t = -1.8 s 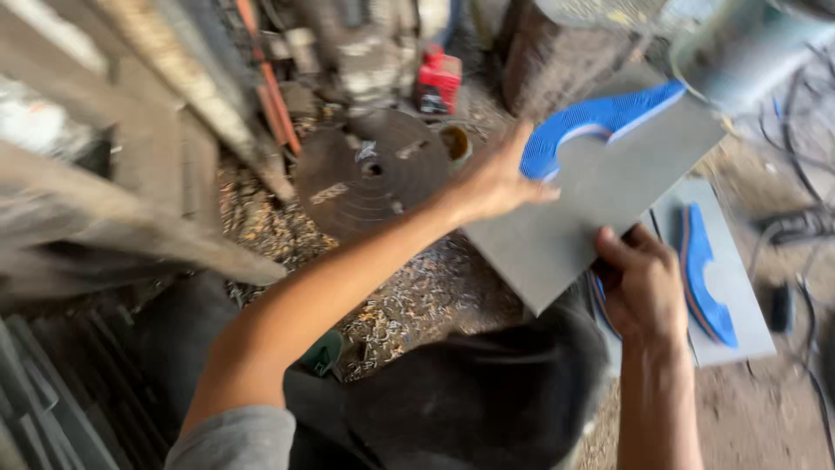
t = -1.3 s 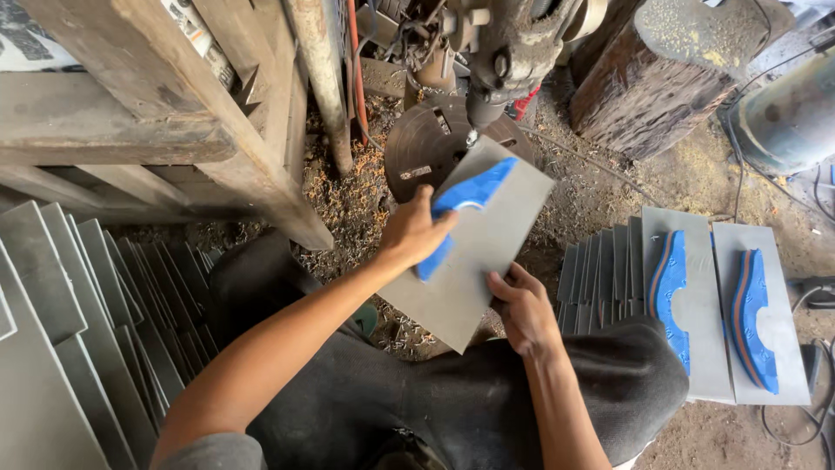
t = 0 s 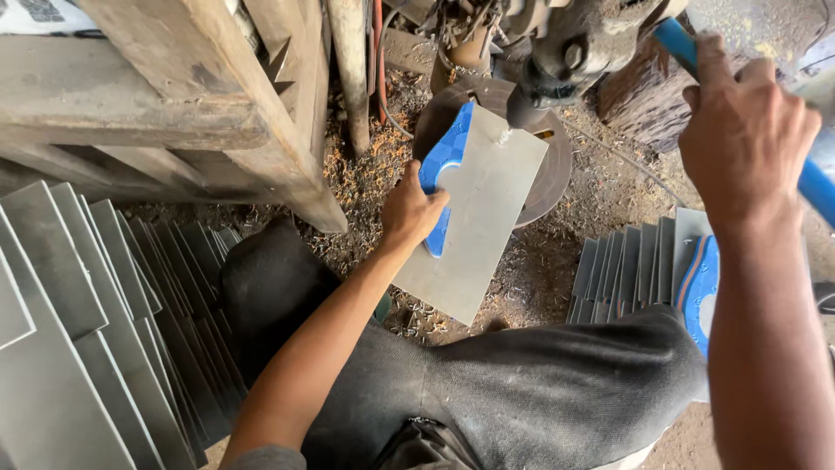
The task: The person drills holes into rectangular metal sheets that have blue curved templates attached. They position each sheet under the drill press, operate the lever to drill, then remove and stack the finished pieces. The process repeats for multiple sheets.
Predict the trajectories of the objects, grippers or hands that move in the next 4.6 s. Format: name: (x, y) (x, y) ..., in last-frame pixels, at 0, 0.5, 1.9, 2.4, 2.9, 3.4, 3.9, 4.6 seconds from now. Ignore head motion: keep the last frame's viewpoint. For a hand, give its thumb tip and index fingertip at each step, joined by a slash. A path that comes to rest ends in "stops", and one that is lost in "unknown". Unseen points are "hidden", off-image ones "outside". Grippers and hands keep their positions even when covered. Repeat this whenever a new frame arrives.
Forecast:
metal sheet with blue curved handle: (467, 213) (468, 207) (479, 204) (486, 185) (493, 171) (494, 170) (495, 170) (505, 144)
blue drill press lever: (744, 120) (714, 143) (727, 145) (757, 142) (722, 147) (709, 148) (654, 109) (723, 147)
left hand: (439, 193)/(413, 163) (440, 190)/(416, 161) (404, 298)/(443, 203) (421, 273)/(449, 192) (433, 258)/(458, 180) (434, 256)/(458, 179) (435, 258)/(459, 181) (453, 223)/(468, 154)
right hand: (706, 83)/(718, 37) (679, 112)/(706, 63) (716, 146)/(737, 117) (740, 140)/(762, 107) (719, 152)/(731, 121) (704, 158)/(719, 124) (649, 156)/(670, 130) (711, 155)/(737, 122)

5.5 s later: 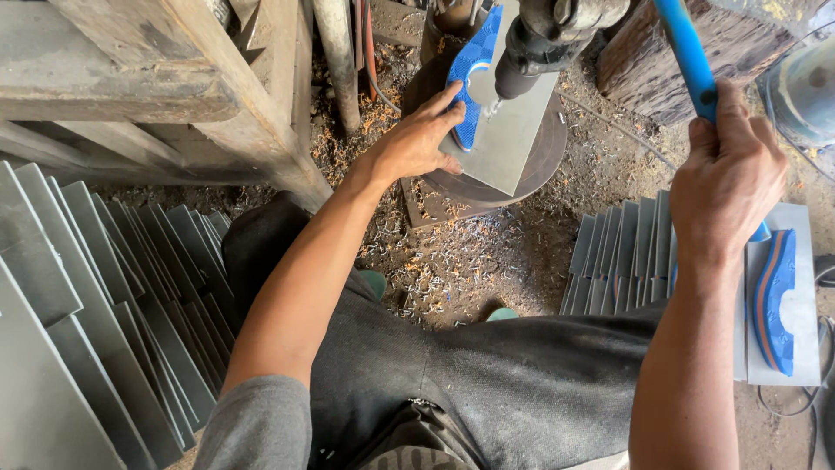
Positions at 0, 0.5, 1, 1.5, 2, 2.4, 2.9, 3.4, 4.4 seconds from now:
metal sheet with blue curved handle: (498, 102) (497, 102) (499, 101) (501, 94) (505, 89) (503, 90) (502, 92) (505, 85) (536, 169)
blue drill press lever: (707, 107) (701, 108) (648, 79) (716, 109) (703, 104) (701, 104) (677, 89) (634, 72) hidden
left hand: (457, 177)/(461, 105) (458, 173)/(462, 105) (457, 174)/(464, 104) (462, 165)/(466, 95) (469, 148)/(473, 79) (471, 146)/(475, 77) (472, 146)/(475, 77) (471, 146)/(476, 79) (501, 211)/(489, 186)
right hand: (702, 127)/(724, 83) (700, 130)/(720, 93) (641, 124)/(655, 97) (705, 125)/(723, 97) (696, 125)/(716, 92) (693, 128)/(712, 95) (676, 127)/(690, 101) (621, 124)/(631, 103) (545, 229)/(538, 219)

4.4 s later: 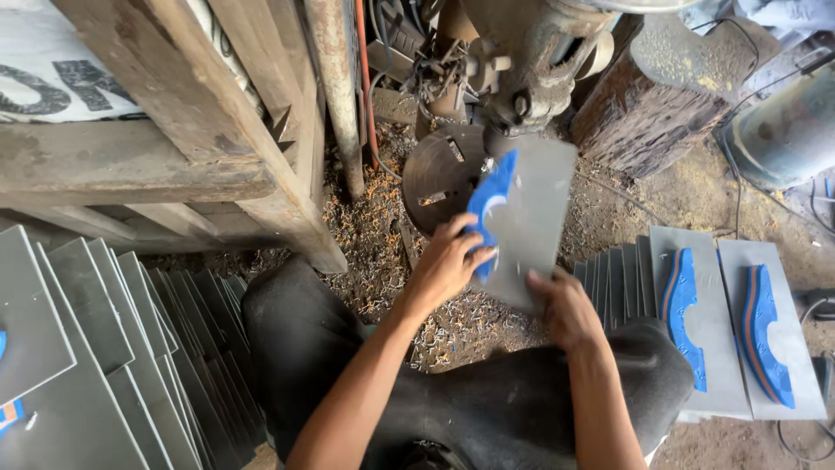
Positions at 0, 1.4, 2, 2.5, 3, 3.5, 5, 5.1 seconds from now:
metal sheet with blue curved handle: (519, 222) (71, 455) (58, 460) stops
metal sheet with blue curved handle: (695, 320) (695, 320) (695, 320) (695, 320) (697, 319) (730, 299) (456, 236) (456, 237)
left hand: (493, 259)/(481, 238) outside outside (660, 391)/(651, 372) (694, 336)/(638, 314) (730, 299)/(701, 284) (423, 227)/(411, 227) (422, 227)/(411, 228)
right hand: (533, 273)/(528, 265) (49, 424)/(52, 373) (81, 434)/(75, 365) (699, 345)/(693, 338) (684, 387)/(705, 376) (780, 389)/(787, 382) unknown

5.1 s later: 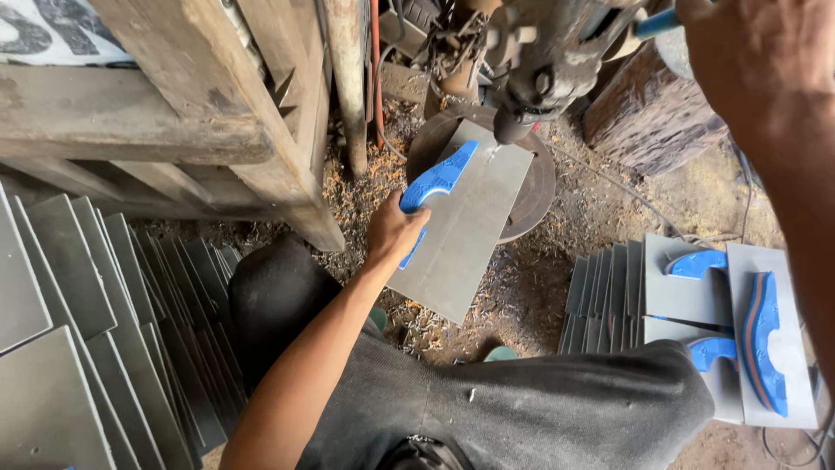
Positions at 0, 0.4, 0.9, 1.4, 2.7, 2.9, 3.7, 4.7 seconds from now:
metal sheet with blue curved handle: (459, 222) (459, 220) (459, 220) (460, 218) (474, 195) (476, 190) (476, 187) (484, 185)
blue drill press lever: hidden (712, 154) (684, 160) (670, 154) (690, 157) (682, 158) (663, 156) (609, 116)
left hand: (425, 210)/(414, 210) (427, 210)/(418, 215) (427, 213)/(417, 220) (426, 212)/(418, 218) (425, 200)/(412, 199) (427, 192)/(405, 180) (428, 191)/(420, 195) (423, 210)/(405, 199)

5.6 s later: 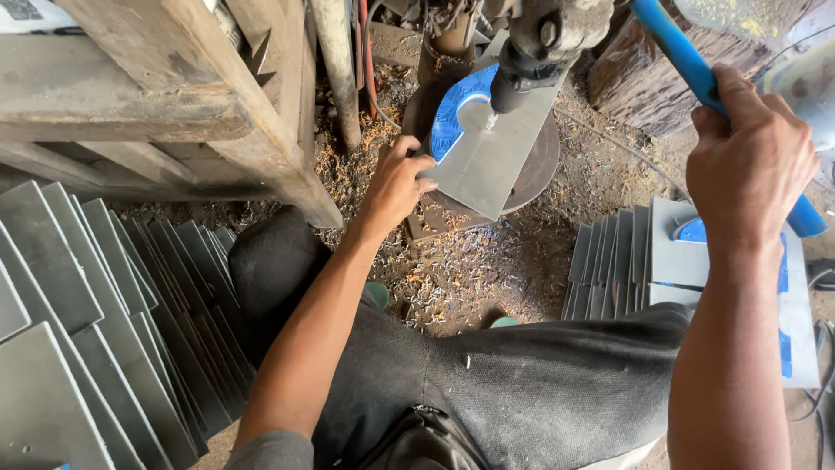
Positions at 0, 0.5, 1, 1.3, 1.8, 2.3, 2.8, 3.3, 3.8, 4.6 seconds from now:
metal sheet with blue curved handle: (496, 125) (501, 112) (499, 114) (500, 115) (499, 114) (500, 116) (498, 118) (497, 115) (501, 103) (502, 100)
blue drill press lever: (725, 111) (712, 115) (708, 116) (708, 117) (709, 119) (697, 116) (661, 104) (622, 89) (702, 115) (690, 115)
left hand: (435, 186)/(433, 164) (439, 168)/(436, 155) (447, 170)/(438, 154) (464, 180)/(439, 149) (461, 179)/(440, 147) (462, 178)/(439, 148) (460, 178)/(439, 147) (458, 176)/(438, 155) (468, 160)/(450, 130) (471, 152)/(456, 122)
right hand: (700, 112)/(718, 73) (697, 116)/(716, 78) (694, 121)/(711, 85) (695, 122)/(713, 85) (695, 124)/(711, 86) (691, 125)/(706, 86) (662, 126)/(674, 92) (614, 129)/(633, 92) (692, 130)/(706, 90) (686, 136)/(692, 95)

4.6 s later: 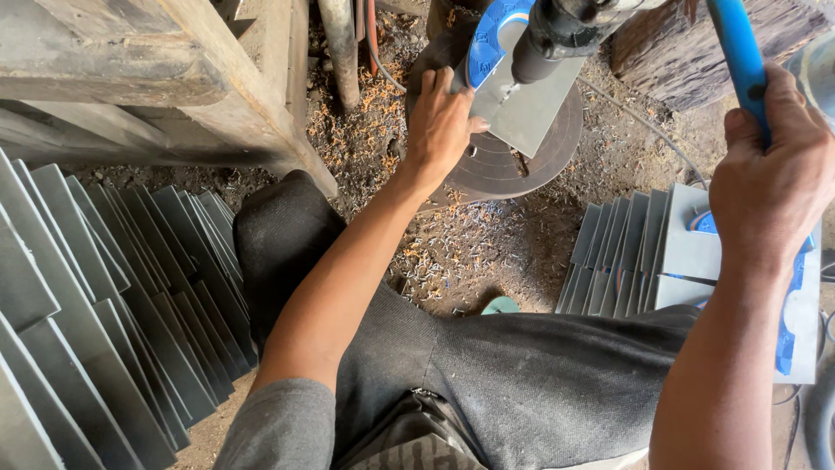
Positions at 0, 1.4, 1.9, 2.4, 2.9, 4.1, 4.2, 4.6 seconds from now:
metal sheet with blue curved handle: (524, 65) (526, 77) (513, 164) (348, 362) outside hidden hidden hidden
left hand: (484, 124)/(469, 88) (481, 157)/(464, 156) (467, 173)/(435, 173) (310, 411)/(306, 366) outside unknown
right hand: (745, 127)/(764, 78) (717, 57)/(782, 14) (538, 257)/(526, 252) (379, 345)/(372, 326) outside (625, 341)/(589, 321) (671, 333)/(634, 315) (812, 369)/(809, 371)

